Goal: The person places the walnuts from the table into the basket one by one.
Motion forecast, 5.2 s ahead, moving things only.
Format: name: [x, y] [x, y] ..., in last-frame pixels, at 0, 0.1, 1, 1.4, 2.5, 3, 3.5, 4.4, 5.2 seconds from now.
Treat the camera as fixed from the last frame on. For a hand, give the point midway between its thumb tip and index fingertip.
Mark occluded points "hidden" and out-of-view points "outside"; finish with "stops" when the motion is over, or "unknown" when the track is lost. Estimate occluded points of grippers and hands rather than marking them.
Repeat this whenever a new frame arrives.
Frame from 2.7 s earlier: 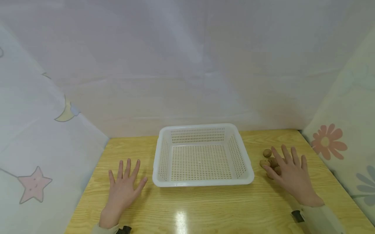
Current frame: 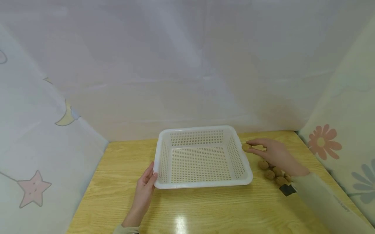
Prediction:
brown walnut: [247, 148] [241, 146] [196, 142] [185, 149] [186, 153] stops
right hand: [252, 147] [246, 146] [199, 143] [187, 151] [195, 147] [208, 144] [237, 147] [280, 158] [297, 179]

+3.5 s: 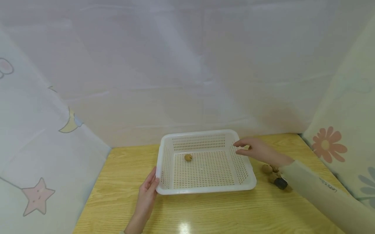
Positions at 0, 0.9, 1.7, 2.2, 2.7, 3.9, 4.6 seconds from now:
brown walnut: [295, 180] [295, 180] [295, 181] [293, 180] [294, 179] [253, 158] [220, 147]
right hand: [239, 150] [284, 162] [302, 182] [301, 181] [302, 180] [260, 157] [224, 148]

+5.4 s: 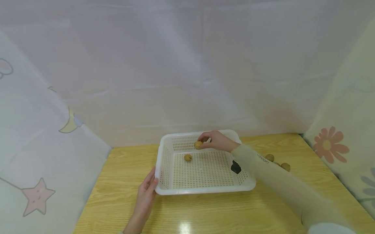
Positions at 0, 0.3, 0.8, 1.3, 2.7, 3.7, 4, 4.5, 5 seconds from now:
brown walnut: [199, 145] [196, 151] [190, 155] stops
right hand: [202, 146] [199, 153] [194, 156] [199, 150] [260, 147] [292, 165] [292, 167] [291, 168] [293, 164]

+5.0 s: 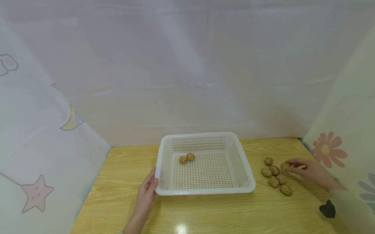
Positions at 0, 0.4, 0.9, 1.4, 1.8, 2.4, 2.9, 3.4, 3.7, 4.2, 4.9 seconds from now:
brown walnut: [285, 167] [280, 156] [263, 146] [240, 138] [219, 137] [201, 145] [200, 155] stops
right hand: [292, 167] [286, 156] [269, 146] [245, 140] [224, 138] [205, 147] [202, 156] [201, 156] [205, 152] [217, 147] [245, 150]

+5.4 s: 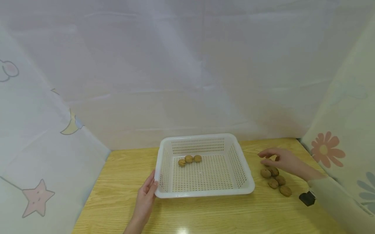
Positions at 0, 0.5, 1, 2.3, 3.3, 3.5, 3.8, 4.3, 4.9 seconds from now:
brown walnut: [280, 181] [280, 181] [280, 181] [279, 176] [251, 152] [240, 145] [225, 139] [204, 143] [203, 151]
right hand: [264, 160] [283, 172] [287, 180] [286, 175] [256, 152] [245, 145] [229, 139] [208, 144] [205, 152]

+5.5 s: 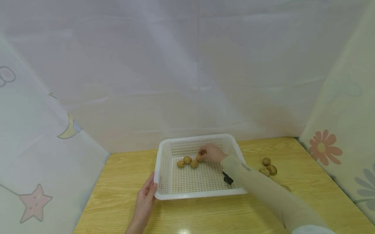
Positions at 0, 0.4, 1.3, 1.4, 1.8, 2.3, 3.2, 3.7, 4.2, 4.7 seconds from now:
brown walnut: [272, 170] [272, 170] [272, 170] [272, 170] [272, 170] [272, 170] [271, 169] [272, 169] [275, 168] [268, 161]
right hand: [203, 157] [206, 152] [232, 151] [237, 151] [256, 154] [274, 162] [277, 170] [279, 170] [282, 169] [275, 163]

